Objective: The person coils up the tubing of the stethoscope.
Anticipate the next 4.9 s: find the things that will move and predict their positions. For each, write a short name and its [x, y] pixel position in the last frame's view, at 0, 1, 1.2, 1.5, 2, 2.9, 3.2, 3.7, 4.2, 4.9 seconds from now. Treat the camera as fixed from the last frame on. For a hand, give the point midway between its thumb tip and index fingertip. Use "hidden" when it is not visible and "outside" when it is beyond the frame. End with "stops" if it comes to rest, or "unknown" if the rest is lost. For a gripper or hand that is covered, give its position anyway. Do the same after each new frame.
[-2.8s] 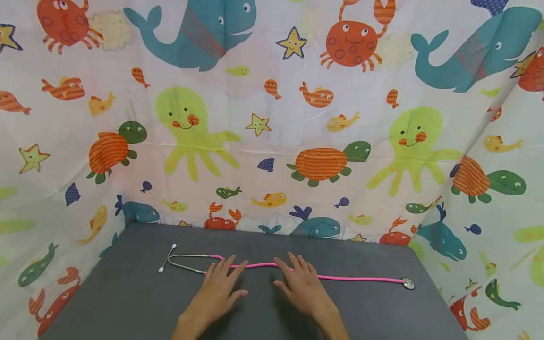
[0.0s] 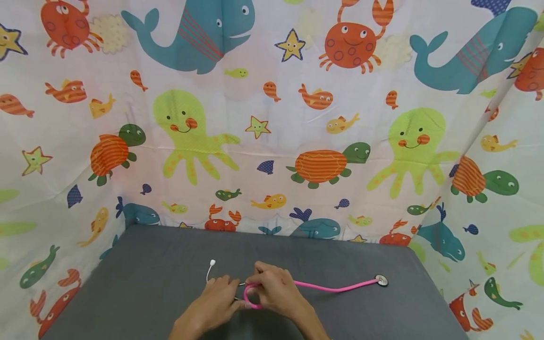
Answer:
pink stethoscope: [253, 295] [260, 297] [260, 295] [264, 286] [264, 268] [256, 264] [257, 269] [269, 280] [273, 282] [278, 294]
left hand: [247, 295] [248, 298] [250, 296] [255, 287] [255, 269] [246, 264] [248, 267] [264, 273] [262, 276] [274, 292]
right hand: [250, 286] [268, 272] [268, 272] [269, 274] [258, 291] [253, 306] [262, 285] [272, 267] [278, 263] [281, 266]

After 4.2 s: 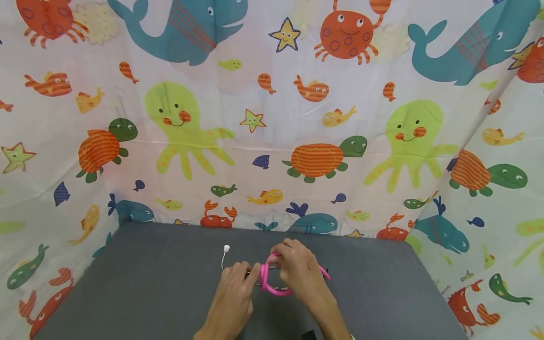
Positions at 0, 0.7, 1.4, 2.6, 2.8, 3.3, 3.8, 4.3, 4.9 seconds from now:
pink stethoscope: [269, 278] [273, 289] [268, 279] [247, 246] [242, 244] [246, 262] [260, 281] [266, 284] [261, 280]
left hand: [258, 272] [269, 287] [264, 275] [242, 244] [238, 242] [241, 258] [256, 276] [261, 281] [258, 275]
right hand: [274, 259] [277, 261] [271, 253] [247, 281] [249, 289] [255, 283] [267, 269] [270, 263] [270, 257]

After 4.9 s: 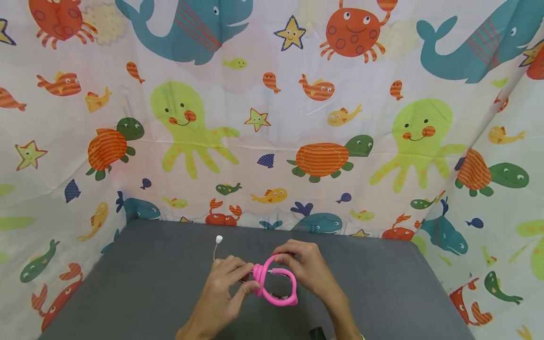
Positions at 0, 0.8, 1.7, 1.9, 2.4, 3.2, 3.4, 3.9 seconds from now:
pink stethoscope: [267, 280] [255, 256] [253, 260] [256, 263] [257, 264] [260, 262] [263, 264] [267, 270]
left hand: [264, 275] [248, 253] [245, 255] [251, 258] [255, 261] [256, 263] [259, 265] [260, 267]
right hand: [275, 257] [267, 276] [257, 305] [262, 285] [256, 285] [277, 269] [283, 270] [303, 260]

